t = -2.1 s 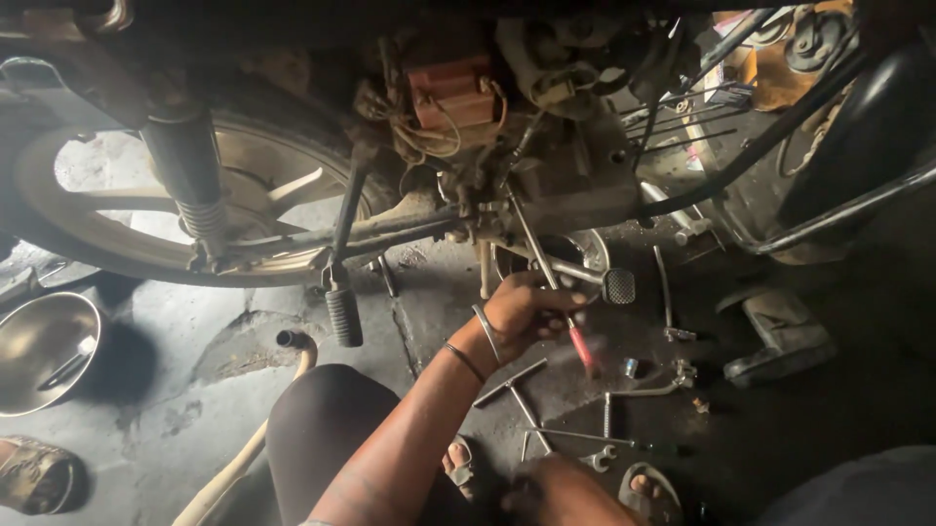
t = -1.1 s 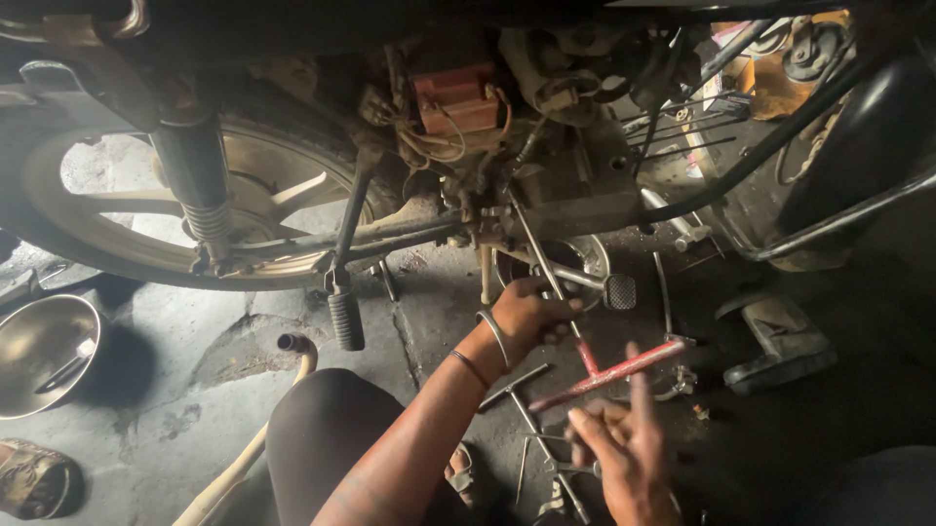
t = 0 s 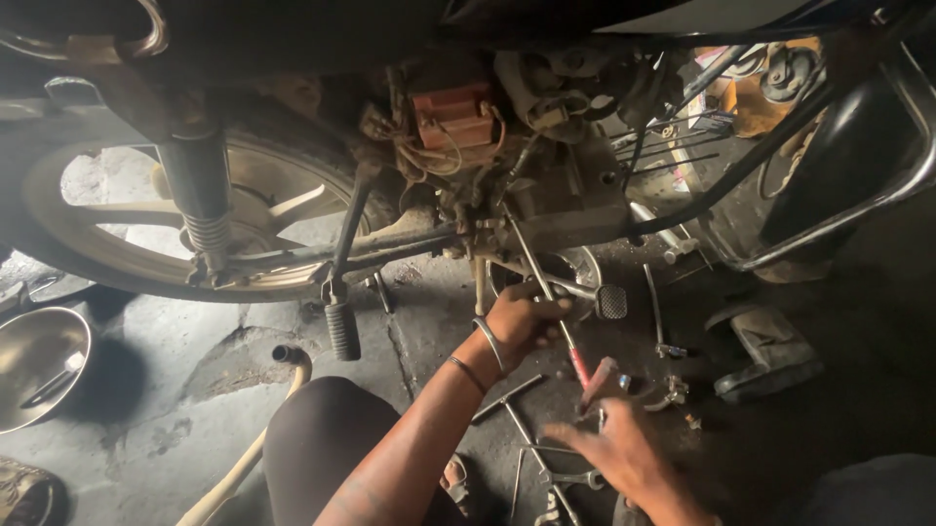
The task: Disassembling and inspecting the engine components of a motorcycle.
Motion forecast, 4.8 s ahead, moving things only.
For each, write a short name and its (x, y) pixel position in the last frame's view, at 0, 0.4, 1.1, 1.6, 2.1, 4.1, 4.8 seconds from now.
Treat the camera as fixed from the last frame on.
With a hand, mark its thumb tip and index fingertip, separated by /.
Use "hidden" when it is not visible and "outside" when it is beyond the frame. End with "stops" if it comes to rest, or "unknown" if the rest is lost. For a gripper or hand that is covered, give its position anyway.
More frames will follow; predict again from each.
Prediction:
red T-handle socket wrench: (560, 317) (615, 317) (646, 291) (625, 313) (609, 303) (657, 342) (672, 309)
left hand: (566, 305)/(568, 300) (619, 339)/(617, 313) (628, 293)/(612, 248) (614, 288)/(598, 250) (779, 407)/(760, 357) (683, 341)/(681, 343) (692, 301)/(683, 308)
right hand: (551, 430)/(572, 419) (611, 384)/(602, 387) (654, 348)/(656, 351) (642, 389)/(639, 389) (652, 390)/(648, 381) (591, 502)/(600, 480) (776, 356)/(746, 345)

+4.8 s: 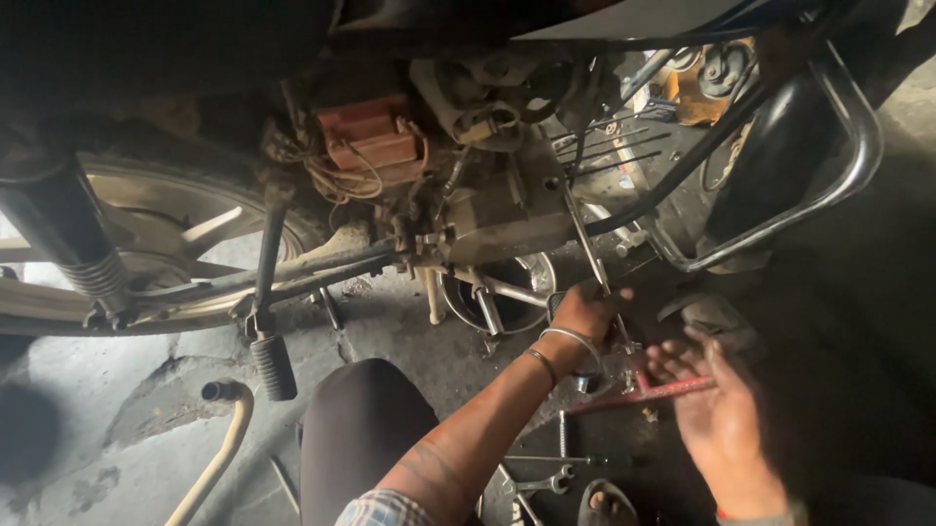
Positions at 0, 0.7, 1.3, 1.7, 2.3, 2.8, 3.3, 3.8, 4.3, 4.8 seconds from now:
red T-handle socket wrench: (611, 304) (601, 287) (598, 283) (604, 288) (597, 284) (598, 294) (604, 309) (611, 313) (605, 315) (611, 338)
left hand: (630, 295)/(623, 302) (638, 361)/(632, 358) (636, 362)/(635, 364) (642, 347)/(641, 355) (629, 327)/(632, 348) (623, 337)/(629, 334) (617, 340)/(623, 324) (632, 328)/(630, 315) (622, 318)/(621, 316) (632, 353)/(631, 351)
right hand: (711, 346)/(684, 336) (730, 324)/(698, 356) (710, 318)/(690, 336) (692, 316)/(691, 349) (668, 328)/(667, 368) (560, 429)/(566, 398) (598, 484)/(604, 451) (573, 501)/(577, 478) (549, 506)/(556, 482) (600, 446)/(618, 394)

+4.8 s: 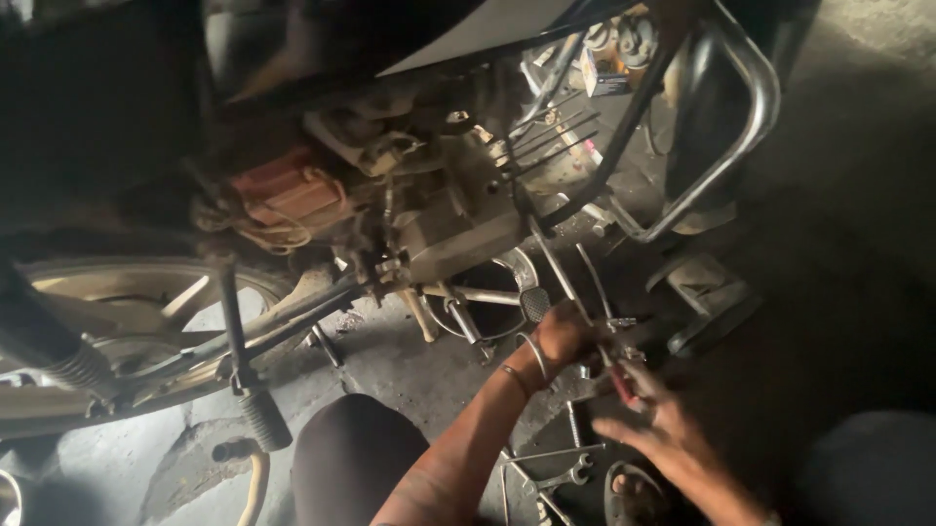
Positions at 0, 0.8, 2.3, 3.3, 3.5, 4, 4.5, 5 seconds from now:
red T-handle socket wrench: (588, 321) (561, 326) (584, 323) (587, 329) (588, 329) (589, 326) (587, 329) (585, 335)
left hand: (608, 331)/(608, 329) (577, 330)/(575, 335) (601, 344)/(611, 337) (601, 333)/(598, 322) (601, 332)/(600, 320) (601, 323)/(606, 321) (592, 312)/(590, 307) (596, 333)/(598, 332)
right hand: (598, 428)/(610, 374) (575, 375)/(572, 368) (588, 419)/(603, 360) (569, 477)/(581, 478) (578, 449)/(586, 450) (584, 470)/(598, 461) (567, 467)/(593, 473) (590, 421)/(617, 364)

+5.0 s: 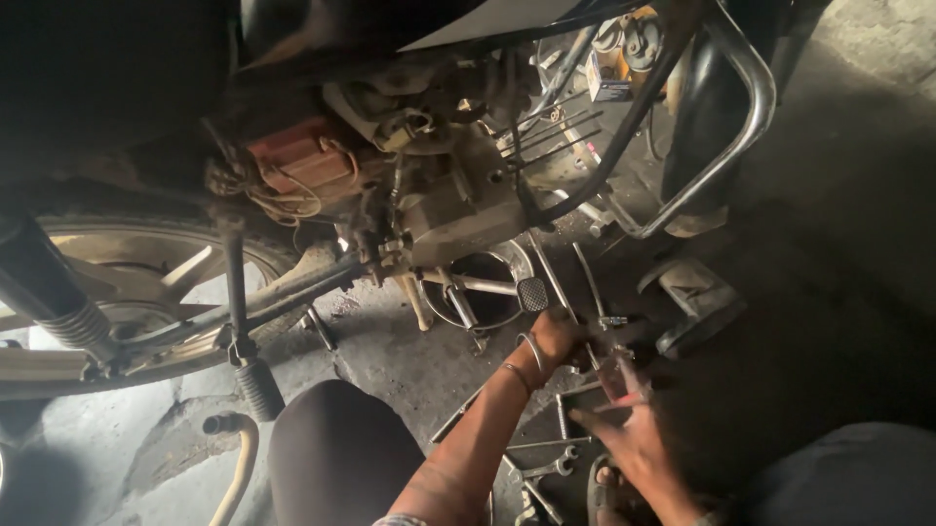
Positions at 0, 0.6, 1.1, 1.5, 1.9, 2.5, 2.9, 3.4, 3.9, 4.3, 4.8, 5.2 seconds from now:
red T-handle socket wrench: (579, 330) (558, 344) (560, 338) (554, 343) (559, 340) (559, 340) (563, 333) (577, 326) (574, 328) (572, 327) (562, 323) (561, 330)
left hand: (591, 329)/(592, 328) (506, 268)/(506, 256) (515, 258)/(515, 249) (516, 259)/(515, 255) (519, 260)/(520, 255) (516, 260)/(512, 245) (517, 258)/(521, 245) (524, 256)/(523, 243) (517, 252)/(516, 240) (521, 254)/(514, 244) (518, 248)/(510, 241) (520, 259)/(517, 251)
right hand: (579, 415)/(609, 361) (588, 385)/(587, 381) (576, 369)/(573, 367) (565, 376)/(559, 376) (572, 379)/(567, 376) (577, 377)/(571, 374) (577, 374)/(572, 375) (594, 362)/(593, 362) (593, 362)/(590, 362) (585, 350)/(588, 353) (575, 345)/(577, 348) (567, 343)/(570, 359)

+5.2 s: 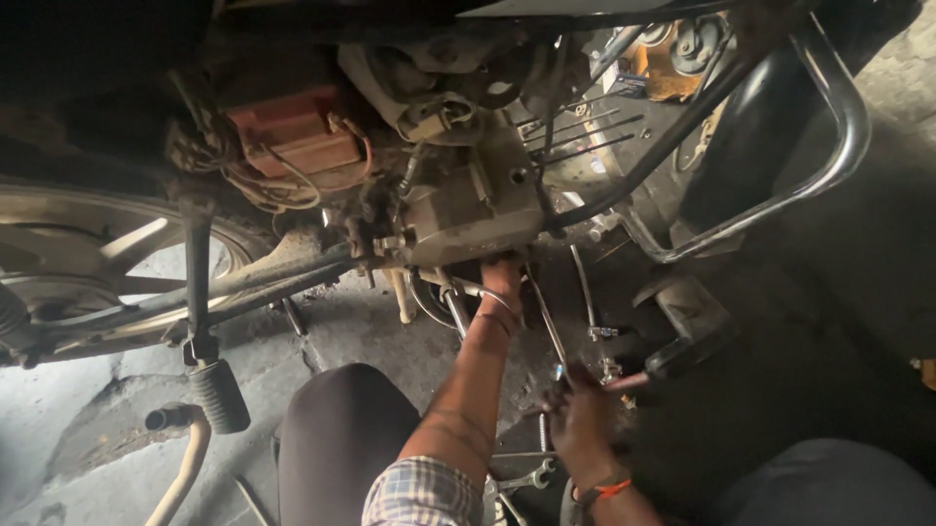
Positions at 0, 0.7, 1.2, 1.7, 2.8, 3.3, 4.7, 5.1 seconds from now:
left hand: (516, 253)/(513, 243) (517, 252)/(513, 240) (517, 258)/(510, 247) (675, 391)/(644, 371) (539, 318)/(539, 293) (539, 314)/(535, 267) (545, 312)/(533, 293) (540, 310)/(528, 293)
right hand: (566, 359)/(567, 377) (576, 360)/(567, 364) (568, 360)/(559, 363) (557, 369)/(542, 365) (579, 401)/(578, 362) (577, 371)/(568, 367) (574, 377)/(565, 352) (575, 375)/(560, 350)

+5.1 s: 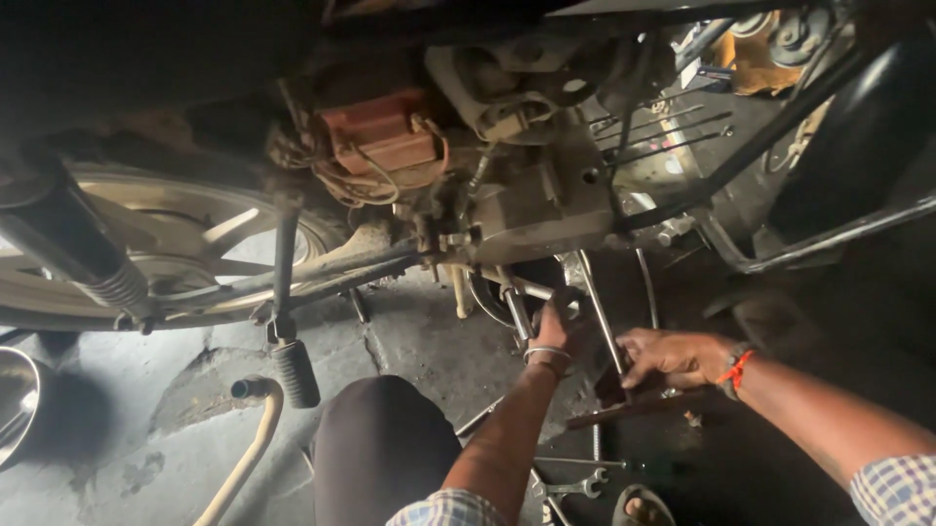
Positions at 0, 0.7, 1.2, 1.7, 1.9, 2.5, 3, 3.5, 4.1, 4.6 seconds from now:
red T-handle socket wrench: (611, 342) (609, 341) (614, 342) (613, 343) (615, 343) (616, 344) (614, 342) (614, 342) (617, 347) (594, 372)
left hand: (591, 313)/(581, 294) (595, 317)/(586, 294) (601, 318)/(589, 294) (593, 311)/(589, 296) (598, 313)/(587, 294) (596, 315)/(586, 295) (594, 316)/(587, 292) (599, 315)/(590, 293) (587, 310)/(585, 289) (561, 279)/(567, 268)
right hand: (623, 382)/(609, 355) (623, 381)/(615, 347) (630, 391)/(622, 348) (628, 388)/(618, 358) (628, 388)/(619, 362) (629, 388)/(618, 364) (629, 388)/(618, 367) (630, 392)/(617, 367) (629, 384)/(629, 356) (605, 433)/(614, 407)

